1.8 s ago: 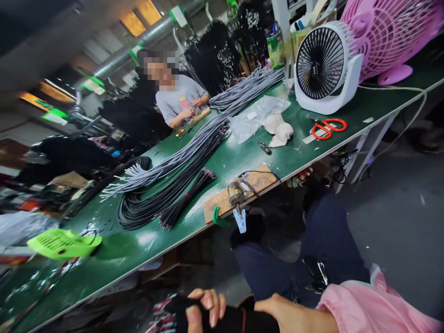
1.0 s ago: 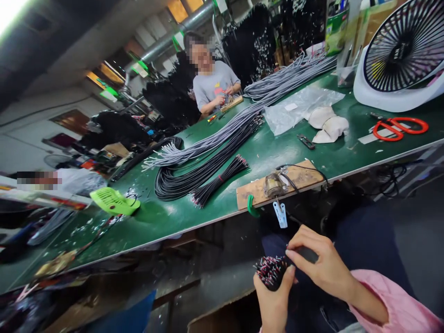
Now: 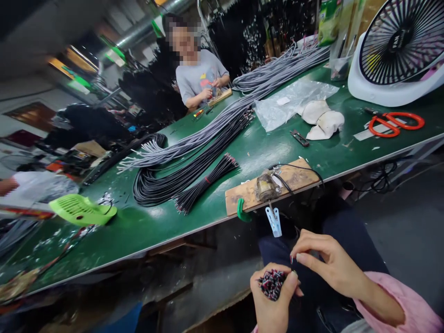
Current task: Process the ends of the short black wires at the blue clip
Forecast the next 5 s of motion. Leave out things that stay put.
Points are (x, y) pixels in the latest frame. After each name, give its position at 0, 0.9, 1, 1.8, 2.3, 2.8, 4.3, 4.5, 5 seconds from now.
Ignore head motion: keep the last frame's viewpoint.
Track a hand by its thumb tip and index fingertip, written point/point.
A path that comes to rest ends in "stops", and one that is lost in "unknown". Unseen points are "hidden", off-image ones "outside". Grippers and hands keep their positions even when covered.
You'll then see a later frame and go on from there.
bundle of short black wires: (273, 284) (269, 269) (268, 267) (258, 253) (261, 263) (276, 270) (284, 284) (285, 283) (280, 279)
left hand: (293, 272)/(285, 276) (287, 261)/(287, 266) (288, 261)/(287, 264) (278, 241)/(279, 244) (282, 251)/(283, 255) (295, 265)/(292, 267) (305, 276)/(299, 279) (307, 276)/(302, 279) (301, 274)/(293, 277)
right hand: (295, 254)/(291, 261) (288, 250)/(293, 260) (286, 245)/(291, 256) (268, 203)/(273, 223) (284, 222)/(285, 237) (291, 256)/(293, 264) (300, 259)/(306, 269) (302, 254)/(306, 268) (296, 263)/(297, 271)

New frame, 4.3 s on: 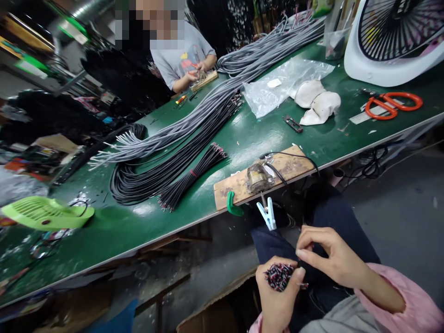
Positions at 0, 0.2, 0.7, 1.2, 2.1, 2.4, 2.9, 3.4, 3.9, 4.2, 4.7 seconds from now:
bundle of short black wires: (280, 277) (280, 276) (275, 272) (267, 264) (268, 264) (268, 266) (272, 272) (271, 275) (272, 273) (272, 272) (268, 266)
left hand: (301, 267)/(294, 271) (303, 267)/(298, 271) (297, 266)/(289, 269) (286, 258)/(282, 263) (286, 256)/(282, 261) (286, 257)/(281, 261) (291, 263)/(286, 266) (291, 266)/(286, 268) (291, 265)/(283, 267) (289, 263)/(284, 266) (286, 258)/(283, 263)
right hand: (296, 252)/(301, 261) (298, 247)/(302, 261) (292, 257)/(292, 264) (286, 243)/(287, 253) (288, 247)/(282, 243) (294, 247)/(286, 244) (293, 249)/(285, 244) (295, 254)/(287, 248) (291, 253)/(284, 247) (295, 254)/(286, 249) (286, 246)/(288, 258)

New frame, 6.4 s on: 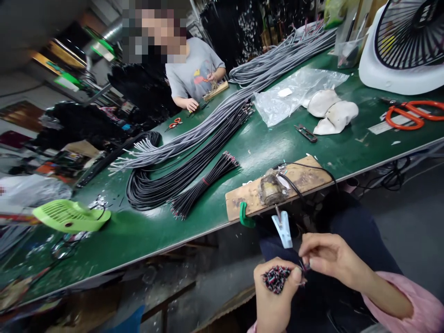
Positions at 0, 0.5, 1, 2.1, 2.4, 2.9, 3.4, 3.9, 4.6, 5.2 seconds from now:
bundle of short black wires: (276, 279) (291, 289) (288, 294) (268, 261) (269, 261) (277, 274) (288, 278) (286, 281) (280, 287) (281, 282)
left hand: (299, 269)/(298, 274) (313, 284)/(302, 287) (308, 285)/(303, 290) (289, 250)/(286, 261) (289, 248)/(285, 259) (298, 266)/(290, 273) (312, 278)/(300, 280) (307, 275)/(303, 276) (299, 276)/(289, 268) (292, 253)/(296, 258)
right hand: (308, 262)/(303, 263) (303, 269)/(309, 282) (313, 278)/(309, 277) (280, 216)/(280, 231) (287, 211)/(279, 232) (295, 250)/(299, 255) (302, 264)/(305, 273) (302, 267)/(306, 273) (299, 265)/(299, 267) (281, 212)/(275, 231)

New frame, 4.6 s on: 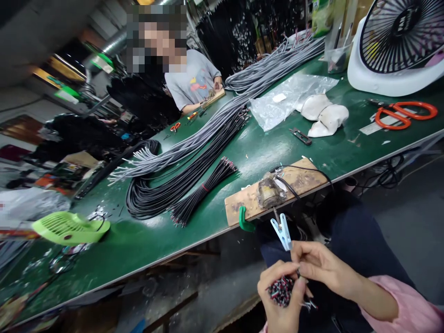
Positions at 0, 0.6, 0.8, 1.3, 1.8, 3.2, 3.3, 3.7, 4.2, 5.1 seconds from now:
bundle of short black wires: (281, 290) (282, 285) (282, 281) (282, 292) (280, 276) (282, 282) (281, 282) (275, 283) (264, 280) (270, 278)
left hand: (299, 278)/(289, 270) (292, 254)/(295, 259) (292, 253)/(296, 257) (295, 265)/(291, 266) (294, 268)/(289, 271) (298, 269)/(295, 274) (297, 268)/(295, 273) (298, 271)/(296, 276) (288, 258)/(285, 265) (291, 258)/(294, 269)
right hand: (298, 266)/(298, 268) (278, 215)/(274, 234) (283, 211)/(273, 235) (297, 252)/(292, 262) (303, 280)/(306, 291) (304, 263)/(304, 271) (302, 264)/(302, 267) (293, 236)/(292, 247) (284, 214)/(271, 230) (293, 220)/(286, 239)

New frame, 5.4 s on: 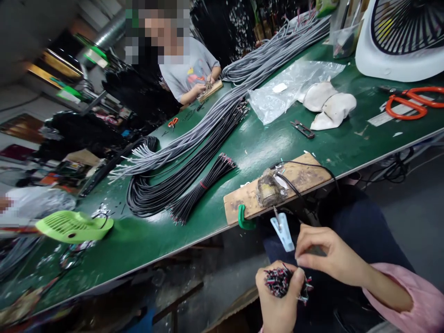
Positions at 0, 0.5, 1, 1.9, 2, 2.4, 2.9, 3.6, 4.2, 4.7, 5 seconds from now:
bundle of short black wires: (279, 282) (277, 284) (279, 287) (279, 281) (280, 281) (280, 281) (271, 289) (268, 278) (288, 287) (282, 288) (283, 289)
left hand: (296, 267)/(294, 278) (298, 271)/(295, 278) (302, 276)/(299, 284) (301, 271)/(293, 277) (302, 271)/(293, 277) (302, 271)/(292, 277) (296, 271)/(297, 280) (290, 255)/(290, 263) (306, 279)/(299, 281) (299, 274)/(296, 279) (302, 276)/(298, 280)
right hand: (293, 259)/(297, 262) (302, 263)/(305, 276) (301, 264)/(300, 275) (300, 262)/(299, 269) (301, 261)/(301, 270) (301, 262)/(300, 266) (288, 234)/(290, 244) (283, 213)/(274, 234) (295, 264)/(295, 268) (303, 266)/(304, 273) (302, 263)/(299, 268)

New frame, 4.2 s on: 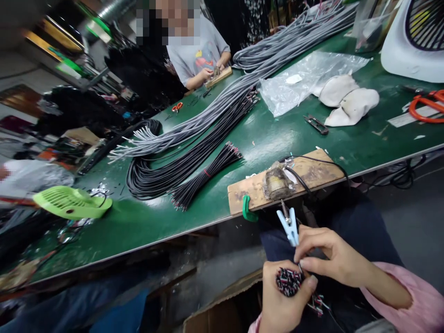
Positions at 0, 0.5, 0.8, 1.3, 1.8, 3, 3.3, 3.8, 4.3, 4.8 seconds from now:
bundle of short black wires: (289, 281) (283, 281) (284, 283) (282, 282) (284, 284) (277, 270) (280, 262) (283, 274) stops
left hand: (309, 275)/(300, 276) (302, 270)/(297, 274) (304, 272)/(299, 275) (302, 271)/(297, 277) (308, 275)/(305, 281) (301, 260)/(302, 267) (299, 263)/(292, 263) (301, 269)/(294, 272) (301, 269)/(296, 274) (305, 273)/(298, 274)
right hand: (300, 260)/(299, 263) (307, 262)/(308, 269) (306, 260)/(303, 264) (303, 259)/(307, 270) (306, 263)/(306, 273) (306, 244)/(300, 249) (304, 262)/(304, 268) (300, 261)/(301, 268) (303, 260)/(305, 271) (302, 256)/(303, 266)

